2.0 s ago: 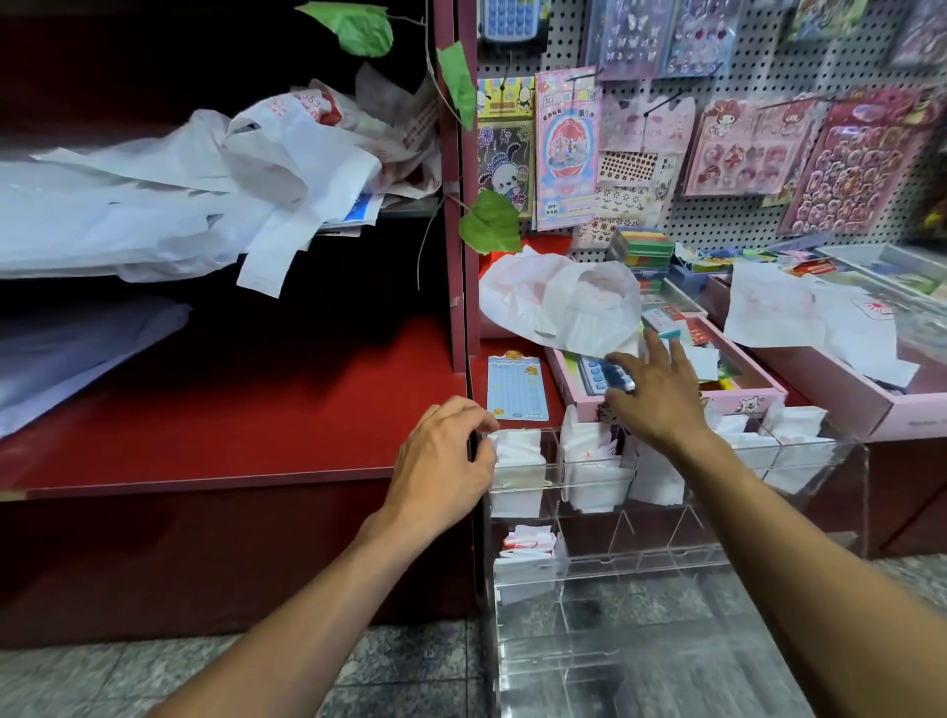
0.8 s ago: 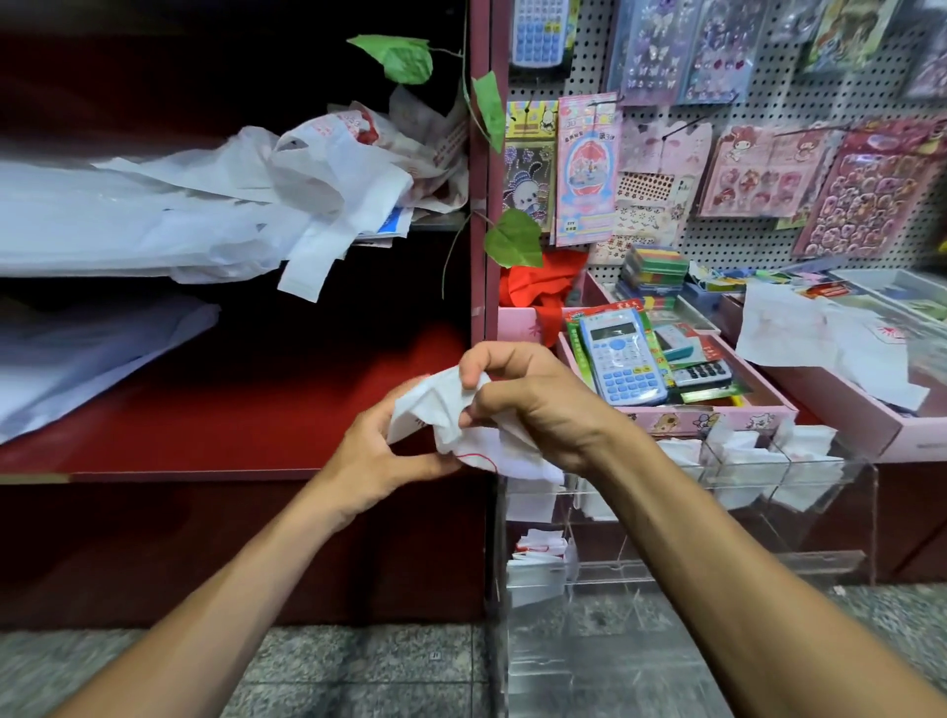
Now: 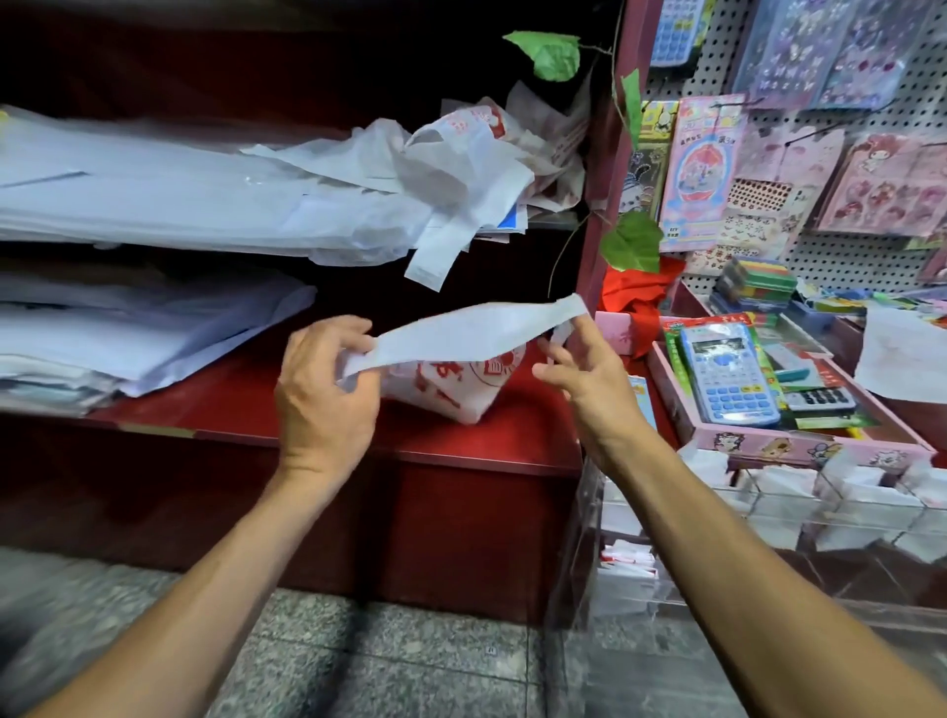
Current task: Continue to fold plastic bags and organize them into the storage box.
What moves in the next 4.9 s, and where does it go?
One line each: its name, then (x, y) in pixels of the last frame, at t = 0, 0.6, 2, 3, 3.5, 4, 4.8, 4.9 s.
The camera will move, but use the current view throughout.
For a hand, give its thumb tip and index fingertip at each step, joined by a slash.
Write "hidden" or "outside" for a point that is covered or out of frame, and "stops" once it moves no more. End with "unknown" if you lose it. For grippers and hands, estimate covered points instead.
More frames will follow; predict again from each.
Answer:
white plastic bag with red print: (462, 355) (443, 420) (434, 437) (447, 423) (442, 409) (447, 391) stops
left hand: (370, 366)/(374, 357) (512, 493)/(505, 483) (395, 429)/(406, 399) (427, 392)/(406, 371) (341, 456)/(391, 418) (368, 428)/(378, 418) (363, 406)/(348, 434) (362, 404)/(349, 432)
right hand: (533, 374)/(549, 308) (488, 438)/(491, 435) (510, 405)/(516, 395) (481, 449)/(493, 424) (517, 483)/(497, 447) (523, 416)/(525, 430) (527, 398)/(545, 424) (525, 396)/(544, 421)

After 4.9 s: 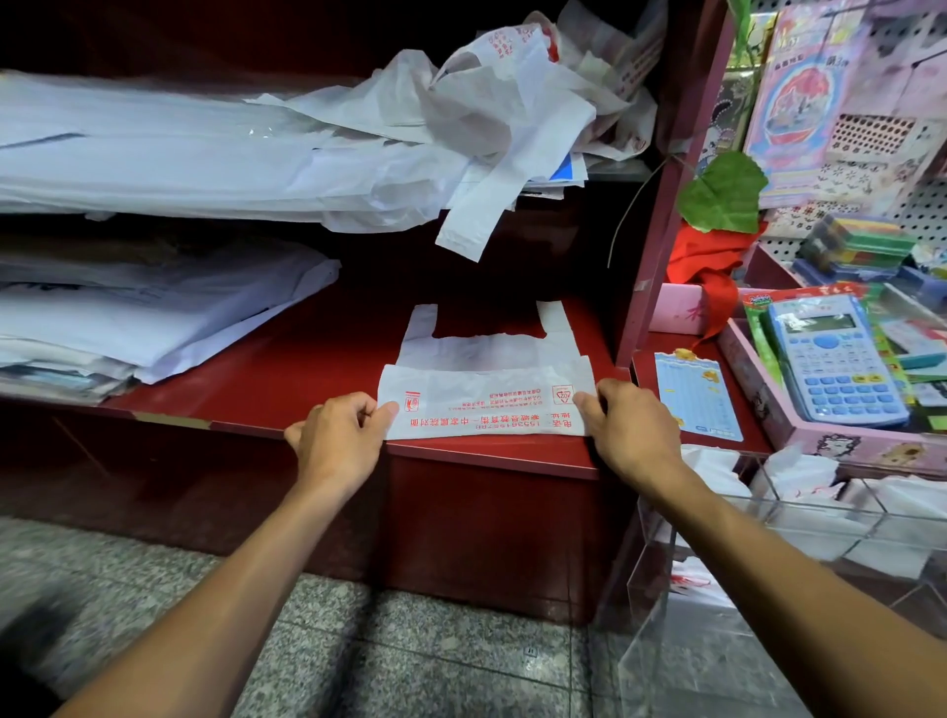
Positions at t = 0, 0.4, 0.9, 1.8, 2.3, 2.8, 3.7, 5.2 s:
white plastic bag with red print: (487, 388) (490, 385) (488, 388) (491, 389) (494, 389) (491, 401) (501, 405) (500, 405)
left hand: (389, 394)/(375, 427) (396, 389)/(389, 412) (390, 392)/(382, 417) (439, 410)/(421, 404) (442, 427)/(469, 393) (440, 477)/(446, 397) (403, 412)/(394, 387) (391, 424)/(398, 417)
right hand: (579, 387)/(603, 417) (579, 386)/(600, 410) (577, 385)/(602, 416) (579, 389)/(606, 396) (481, 430)/(485, 392) (523, 457)/(554, 390) (597, 410)/(603, 399) (605, 408)/(600, 414)

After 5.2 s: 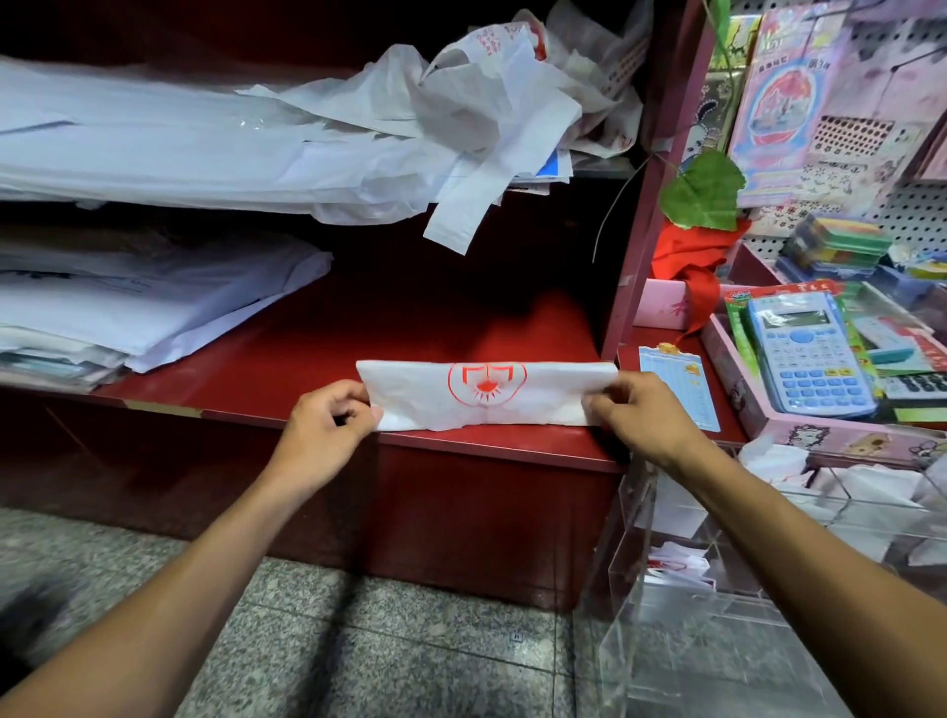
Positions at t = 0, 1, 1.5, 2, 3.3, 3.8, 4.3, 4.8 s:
white plastic bag with red print: (487, 395) (463, 390) (482, 402) (492, 390) (489, 397) (491, 396) (500, 402) (511, 411)
left hand: (380, 412)/(387, 406) (370, 361)/(377, 360) (393, 393)/(383, 373) (430, 413)/(440, 422) (458, 429)/(466, 406) (473, 454)/(474, 410) (468, 438)/(480, 423) (477, 427)/(479, 405)
right hand: (589, 399)/(583, 404) (548, 437)/(542, 405) (567, 375)/(581, 373) (511, 407)/(515, 395) (528, 418)/(541, 433) (531, 417)/(529, 398) (529, 459)/(525, 430) (546, 420)/(548, 387)

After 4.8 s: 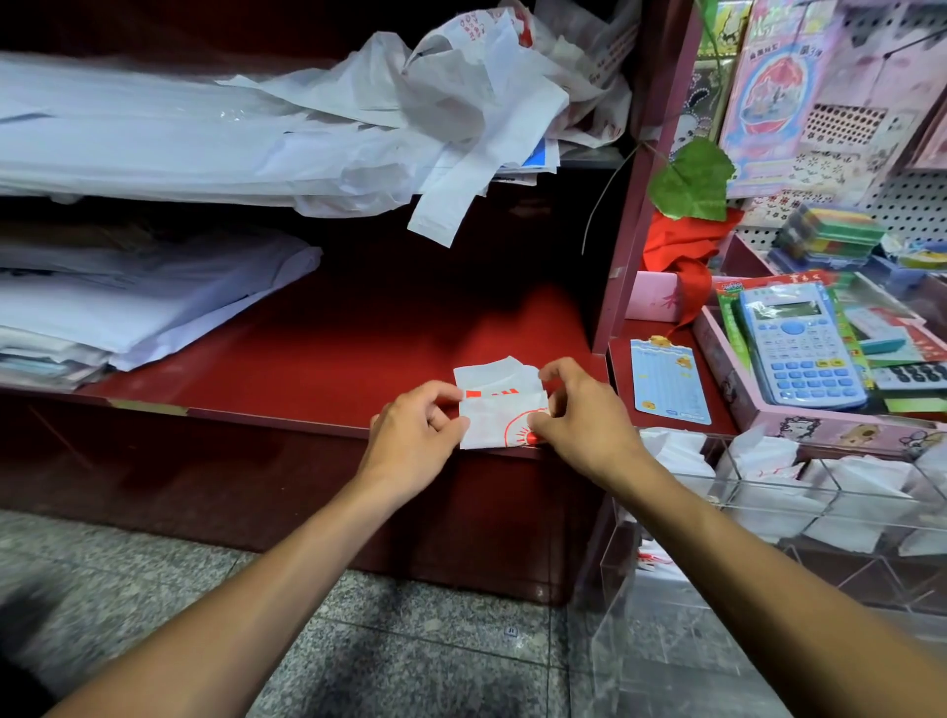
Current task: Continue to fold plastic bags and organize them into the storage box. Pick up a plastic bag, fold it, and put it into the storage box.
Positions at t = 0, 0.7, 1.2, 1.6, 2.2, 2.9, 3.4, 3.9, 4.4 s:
white plastic bag with red print: (500, 406) (502, 405) (509, 420) (508, 403) (501, 428) (718, 425) (755, 546) (725, 560) (734, 581)
left hand: (466, 422)/(468, 401) (496, 421)/(498, 384) (487, 456)/(501, 413) (484, 400)/(484, 370) (493, 462)/(499, 419) (697, 449)/(685, 432) (765, 496)/(777, 498) (769, 493)/(781, 496) (737, 466)/(758, 469)
right hand: (536, 414)/(538, 381) (517, 429)/(521, 416) (536, 449)/(527, 423) (534, 393)/(550, 411) (523, 463)/(514, 414) (787, 436)/(793, 433) (822, 542)/(814, 540) (770, 559)/(771, 560) (798, 525)/(812, 543)

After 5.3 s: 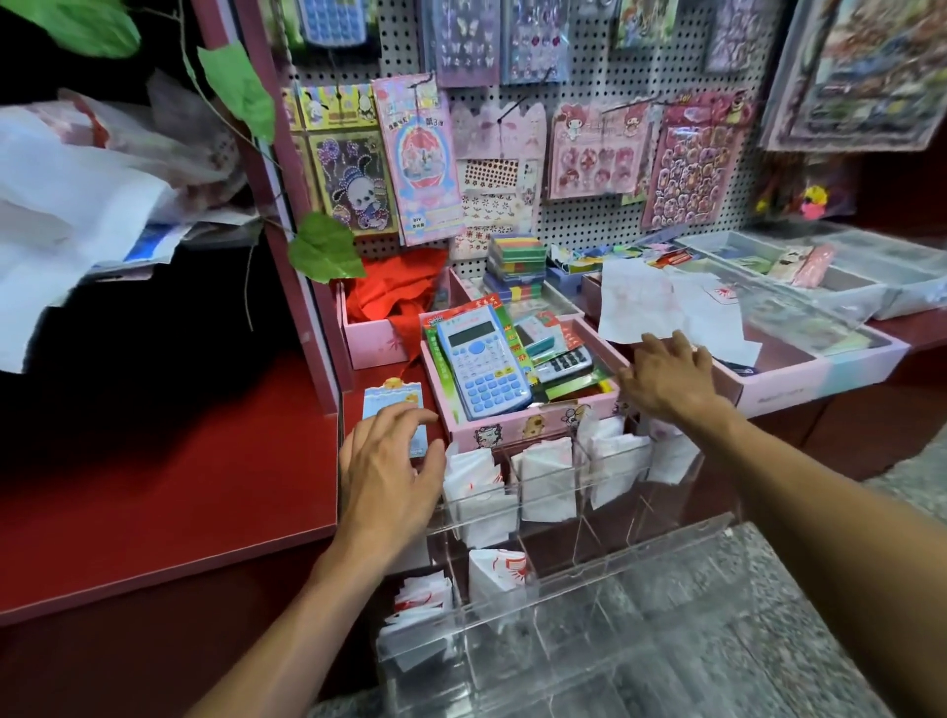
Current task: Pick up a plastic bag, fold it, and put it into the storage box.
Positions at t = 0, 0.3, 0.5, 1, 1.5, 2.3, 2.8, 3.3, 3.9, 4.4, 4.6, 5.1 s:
white plastic bag with red print: (673, 308) (673, 308) (672, 307) (495, 313) (185, 552) outside outside outside (112, 465) (136, 549) (138, 562) (187, 572)
left hand: (438, 442)/(436, 423) (422, 447)/(422, 427) (421, 448)/(420, 429) (383, 464)/(349, 377) (72, 577)/(86, 551) outside (194, 634)/(248, 623) (157, 692)/(204, 674) outside outside/(47, 618) (6, 578)/(43, 557) (39, 571)/(42, 566)
right hand: (620, 369)/(638, 365) (619, 366)/(636, 357) (621, 359)/(651, 349) (464, 442)/(433, 394) (200, 551)/(136, 503) (260, 390)/(238, 405) (212, 568)/(201, 574) (245, 657)/(185, 705) (236, 477)/(226, 438) (260, 485)/(267, 458) (203, 530)/(220, 505) (280, 471)/(283, 464)

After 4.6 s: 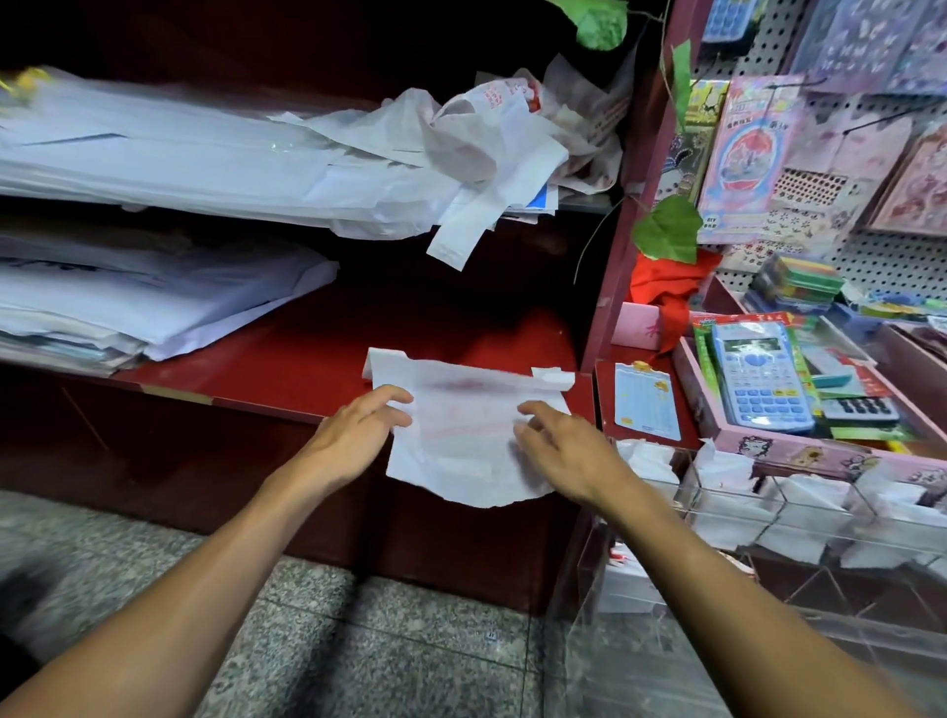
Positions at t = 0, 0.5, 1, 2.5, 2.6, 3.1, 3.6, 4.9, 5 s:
white plastic bag with red print: (471, 429) (482, 451) (474, 443) (468, 440) (471, 436) (471, 410) (455, 393) stops
left hand: (405, 405)/(417, 401) (402, 409)/(398, 407) (405, 413)/(410, 400) (421, 404)/(414, 398) (430, 404)/(424, 411) (428, 409)/(429, 410) (391, 420)/(414, 407) (364, 394)/(356, 406) (361, 394)/(353, 409)
right hand: (520, 426)/(517, 413) (563, 405)/(564, 400) (533, 417)/(536, 385) (512, 418)/(521, 403) (520, 405)/(531, 395) (519, 402)/(530, 403) (515, 478)/(501, 408) (530, 407)/(553, 432) (534, 413)/(552, 435)

